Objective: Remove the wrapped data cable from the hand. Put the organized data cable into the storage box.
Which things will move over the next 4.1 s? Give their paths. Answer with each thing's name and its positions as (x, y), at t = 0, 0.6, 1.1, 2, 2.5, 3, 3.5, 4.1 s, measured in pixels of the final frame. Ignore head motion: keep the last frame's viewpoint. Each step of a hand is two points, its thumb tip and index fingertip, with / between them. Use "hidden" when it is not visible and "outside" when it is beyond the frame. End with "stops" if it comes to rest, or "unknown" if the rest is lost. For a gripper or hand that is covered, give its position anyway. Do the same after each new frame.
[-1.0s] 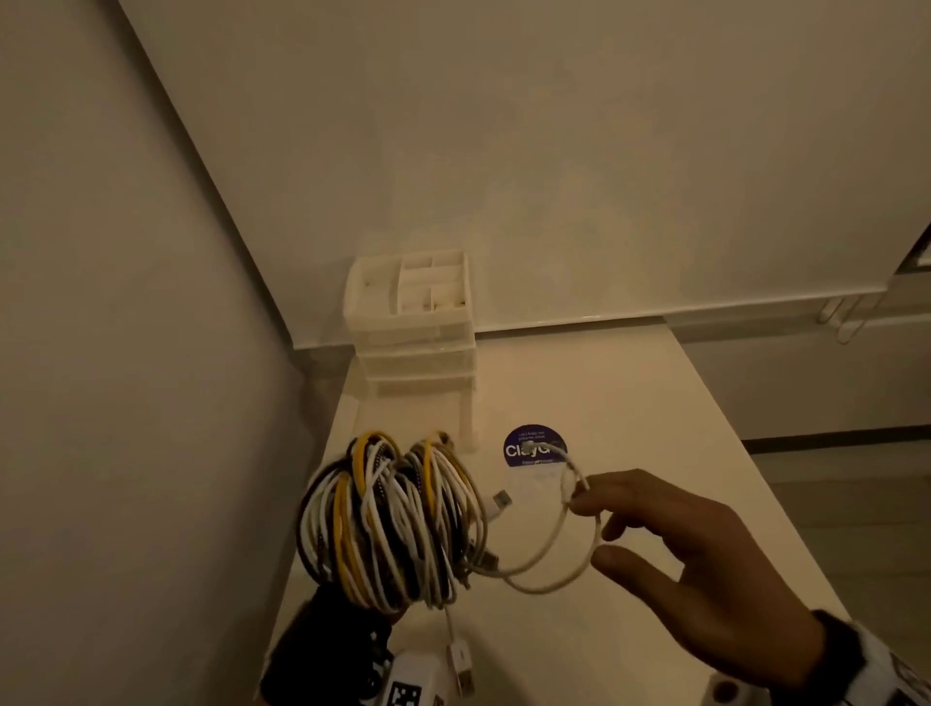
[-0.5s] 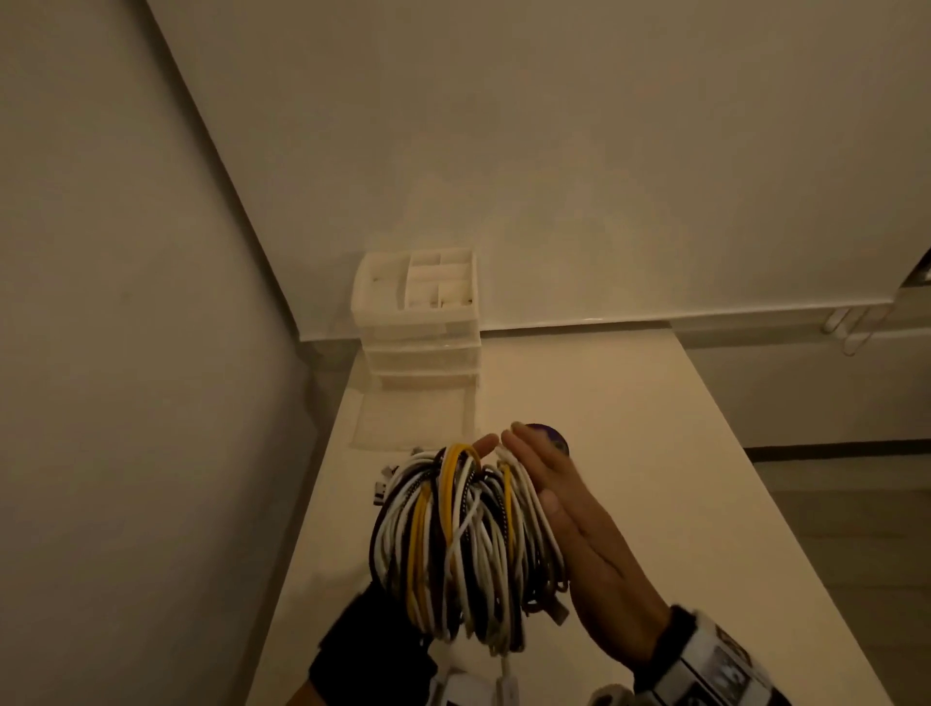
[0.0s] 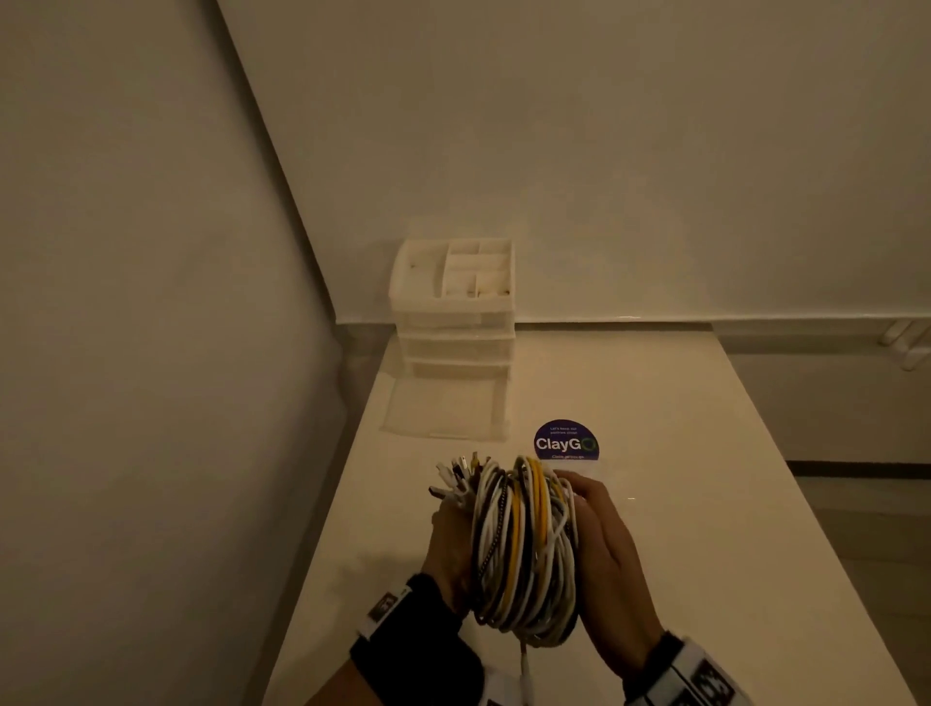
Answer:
coiled bundle of data cables: (521, 550) (505, 549) (517, 514) (453, 371) (449, 391) (447, 377) (447, 370) (456, 375)
left hand: (495, 481)/(532, 492) (483, 515)/(481, 491) (512, 492)/(508, 462) (454, 364)/(445, 369) (446, 372)/(437, 395) (455, 371)/(435, 386) (440, 390)/(440, 364) (447, 389)/(449, 354)
right hand: (569, 484)/(539, 474) (479, 521)/(487, 491) (540, 513)/(509, 482) (476, 358)/(466, 359) (470, 378)/(481, 370) (447, 397)/(452, 377) (439, 396)/(451, 369) (468, 395)/(465, 370)

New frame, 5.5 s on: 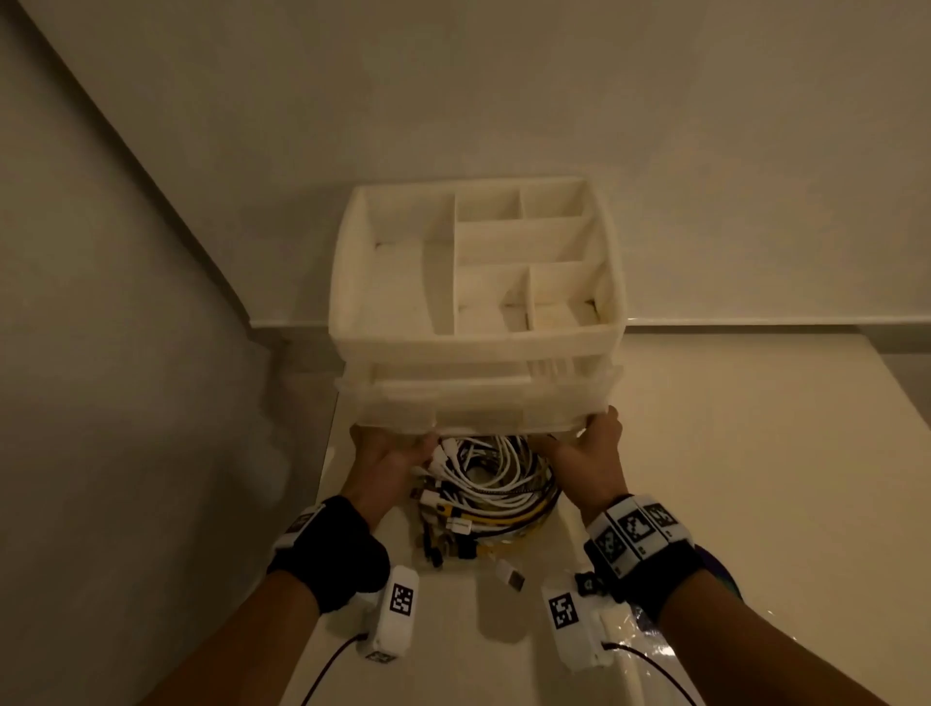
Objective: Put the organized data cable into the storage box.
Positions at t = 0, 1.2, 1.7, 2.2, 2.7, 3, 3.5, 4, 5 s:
coiled bundle of data cables: (487, 492) (487, 492) (487, 492) (472, 473) (461, 485) (462, 484) (461, 486) (479, 479) hidden
clear plastic drawer: (487, 507) (482, 516) (480, 495) (470, 492) (466, 496) (468, 494) (472, 495) (482, 492) (477, 464)
white plastic storage box with compartments: (477, 306) (487, 326) stops
left hand: (438, 431)/(418, 413) (394, 577)/(375, 432) (395, 529)/(375, 438) (441, 510)/(402, 426) (446, 470)/(395, 425) (453, 472)/(402, 420) (448, 461)/(403, 423) (427, 522)/(396, 427) (421, 460)/(388, 432)
right hand: (527, 433)/(570, 409) (589, 577)/(585, 423) (575, 538)/(592, 430) (475, 545)/(457, 490) (515, 522)/(485, 499) (485, 499)/(469, 467) (464, 528)/(468, 461) (549, 529)/(571, 420) (548, 456)/(570, 440)

